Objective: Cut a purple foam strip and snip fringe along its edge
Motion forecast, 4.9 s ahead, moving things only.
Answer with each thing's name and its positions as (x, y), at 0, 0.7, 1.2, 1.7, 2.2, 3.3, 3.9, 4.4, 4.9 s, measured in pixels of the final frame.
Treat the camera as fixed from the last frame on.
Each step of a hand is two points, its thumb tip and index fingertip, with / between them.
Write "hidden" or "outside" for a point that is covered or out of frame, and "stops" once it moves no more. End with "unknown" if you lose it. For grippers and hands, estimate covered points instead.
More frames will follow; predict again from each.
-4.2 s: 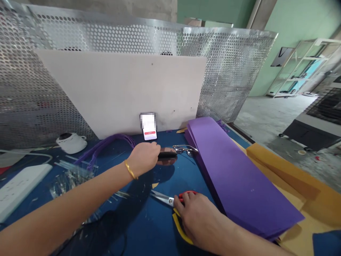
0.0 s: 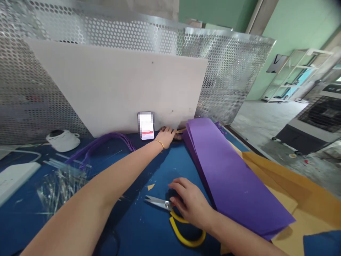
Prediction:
small yellow scrap: (151, 187) (151, 187) (151, 187) (151, 187) (151, 187) (151, 187) (154, 190) (179, 243) hidden
bundle of silver twist ties: (60, 191) (60, 191) (60, 191) (60, 191) (60, 191) (56, 221) (51, 221) stops
left hand: (176, 139)/(178, 133) (155, 190)/(164, 177) (159, 227)/(167, 217) (149, 215)/(150, 213) (171, 237)/(167, 239) (99, 197)/(102, 188) (156, 187)/(155, 180) (179, 251)/(179, 242) (173, 220)/(175, 213)
right hand: (175, 198)/(167, 189) (167, 207)/(165, 203) (165, 205)/(165, 196) (165, 213)/(166, 205) (173, 203)/(171, 201) (157, 202)/(158, 197) (175, 201)/(177, 198) (181, 248)/outside outside

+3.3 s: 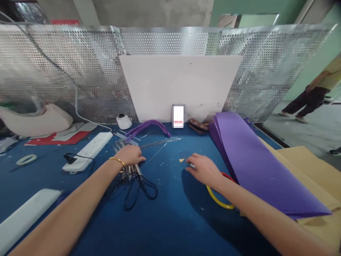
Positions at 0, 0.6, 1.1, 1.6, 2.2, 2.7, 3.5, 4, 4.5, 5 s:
small yellow scrap: (182, 160) (183, 161) (206, 188) hidden hidden hidden hidden hidden hidden hidden
stack of purple foam sheets: (256, 164) (256, 164) (256, 164) (256, 164) (247, 161) (251, 151) (308, 162) (249, 158) (242, 195) (243, 197)
left hand: (148, 157)/(149, 152) (186, 160)/(184, 155) (207, 189)/(206, 189) (202, 175)/(203, 173) (208, 183)/(220, 176) (207, 179)/(213, 175) (203, 182)/(213, 179) (236, 150)/(238, 157) (250, 170)/(247, 168) (213, 168)/(213, 156)
right hand: (188, 167)/(188, 164) (201, 172)/(203, 170) (209, 189)/(213, 199) outside (292, 216)/(265, 185) (292, 198)/(282, 186) outside (286, 234)/(290, 214) (240, 176)/(255, 157) (297, 172)/(280, 156)

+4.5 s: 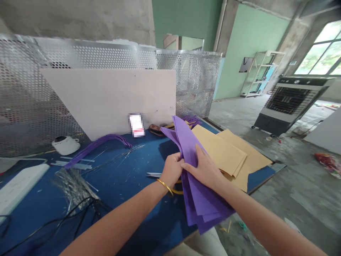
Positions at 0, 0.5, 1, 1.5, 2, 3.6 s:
stack of purple foam sheets: (196, 178) (193, 180) (179, 189) (177, 189) (176, 190) (220, 146)
left hand: (190, 156)/(190, 155) (157, 164)/(159, 154) (136, 177)/(130, 169) (141, 174)/(139, 175) (142, 171)/(141, 160) (148, 163)/(143, 154)
right hand: (184, 163)/(194, 145) (214, 147)/(206, 140) (210, 160)/(210, 157) (209, 161)/(210, 158) (204, 159)/(203, 150) (232, 138)/(233, 136)

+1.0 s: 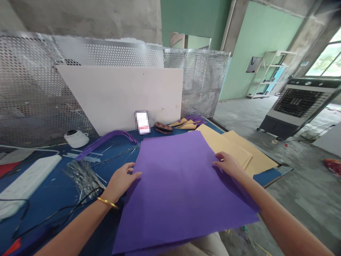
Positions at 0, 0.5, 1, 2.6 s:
stack of purple foam sheets: (184, 185) (181, 184) (180, 186) (225, 145)
left hand: (142, 172)/(137, 164) (147, 169)/(145, 169) (149, 166)/(147, 156) (154, 158)/(149, 150)
right hand: (214, 159)/(214, 156) (212, 160)/(214, 157) (208, 158)/(207, 149) (237, 139)/(238, 137)

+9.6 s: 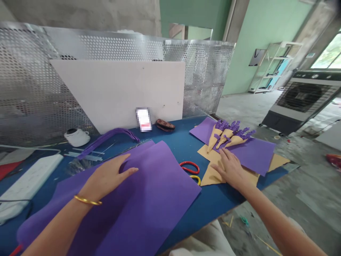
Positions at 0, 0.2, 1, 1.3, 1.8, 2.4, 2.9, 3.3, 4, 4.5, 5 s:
red and yellow scissors: (189, 172) (189, 172) hidden hidden (184, 175) (250, 156) (239, 149) (244, 154) stops
single purple foam sheet: (128, 199) (128, 204) (136, 204) (139, 201) (115, 186) (118, 175) (135, 181) (148, 186) (171, 181) (170, 183) (172, 177)
left hand: (138, 167)/(131, 154) (132, 175)/(124, 159) outside/(162, 214) outside/(148, 236) (86, 220)/(98, 195) (108, 209)/(115, 184) (129, 222)/(147, 195) (150, 239)/(169, 215) outside/(136, 237) outside/(142, 240) (146, 250)/(159, 237)
right hand: (212, 163)/(218, 150) (187, 172)/(186, 155) (180, 162)/(179, 158) (183, 169)/(182, 165) (187, 177)/(185, 170) (251, 164)/(256, 160) (236, 150)/(239, 145) (206, 204)/(194, 192) (237, 210)/(217, 198) (236, 212)/(216, 197) (201, 222)/(191, 218)

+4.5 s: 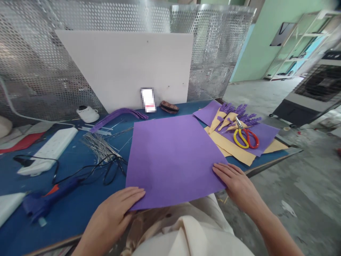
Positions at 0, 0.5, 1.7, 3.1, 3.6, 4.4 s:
single purple foam sheet: (170, 158) (174, 153) (167, 148) (165, 147) stops
left hand: (130, 206)/(145, 193) (148, 199)/(160, 193) (165, 190)/(167, 188) (173, 189)/(185, 181) (187, 203)/(192, 179) (188, 204)/(194, 177)
right hand: (229, 181)/(211, 169) (196, 185)/(187, 182) (192, 180)/(188, 178) (190, 176)/(198, 172) unknown

